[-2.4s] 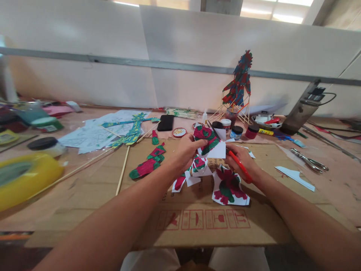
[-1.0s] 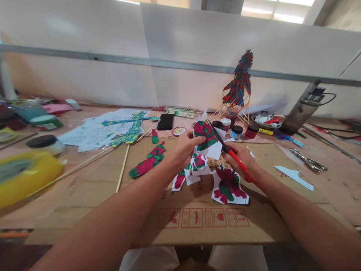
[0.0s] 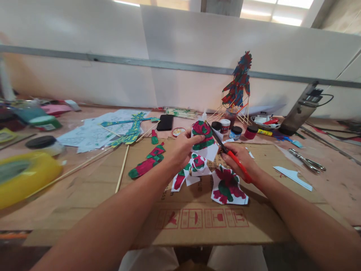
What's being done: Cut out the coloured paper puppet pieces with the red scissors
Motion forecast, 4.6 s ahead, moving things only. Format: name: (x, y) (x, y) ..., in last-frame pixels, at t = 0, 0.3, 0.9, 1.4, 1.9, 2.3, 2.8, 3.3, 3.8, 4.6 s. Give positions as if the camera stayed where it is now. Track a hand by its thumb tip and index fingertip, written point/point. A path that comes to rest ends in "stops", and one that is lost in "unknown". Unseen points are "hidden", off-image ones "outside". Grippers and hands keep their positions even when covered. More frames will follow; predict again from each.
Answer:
magenta and green paper puppet piece: (203, 136) (203, 137) (203, 137) (204, 138) (204, 139) (204, 138) (201, 140) (198, 138) (207, 145) (207, 145)
left hand: (210, 137)/(204, 135) (210, 138)/(206, 136) (210, 138)/(206, 137) (211, 138)/(204, 139) (211, 138)/(204, 138) (212, 138)/(205, 137) (209, 137)/(203, 138) (204, 134)/(196, 134) (218, 143)/(209, 143) (217, 142)/(209, 141)
right hand: (222, 156)/(222, 158) (220, 156)/(221, 159) (220, 157)/(220, 158) (220, 157)/(218, 158) (219, 157)/(217, 157) (219, 157)/(219, 160) (219, 158)/(215, 157) (222, 152)/(218, 151) (223, 154)/(216, 150) (221, 159)/(213, 153)

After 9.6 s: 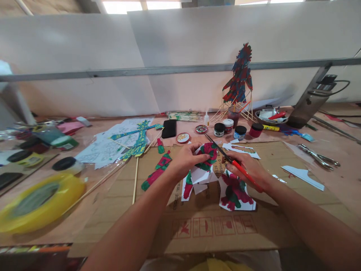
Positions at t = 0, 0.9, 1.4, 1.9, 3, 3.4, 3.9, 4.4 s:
magenta and green paper puppet piece: (205, 157) (204, 153) (201, 148) (205, 135) (194, 150) stops
left hand: (214, 158)/(208, 154) (209, 152)/(200, 144) (199, 141)/(195, 141) (194, 136)/(195, 145) (213, 149)/(204, 150) stops
right hand: (226, 166)/(220, 164) (227, 164)/(221, 162) (227, 162)/(223, 164) (227, 157)/(228, 163) (219, 168)/(215, 167) stops

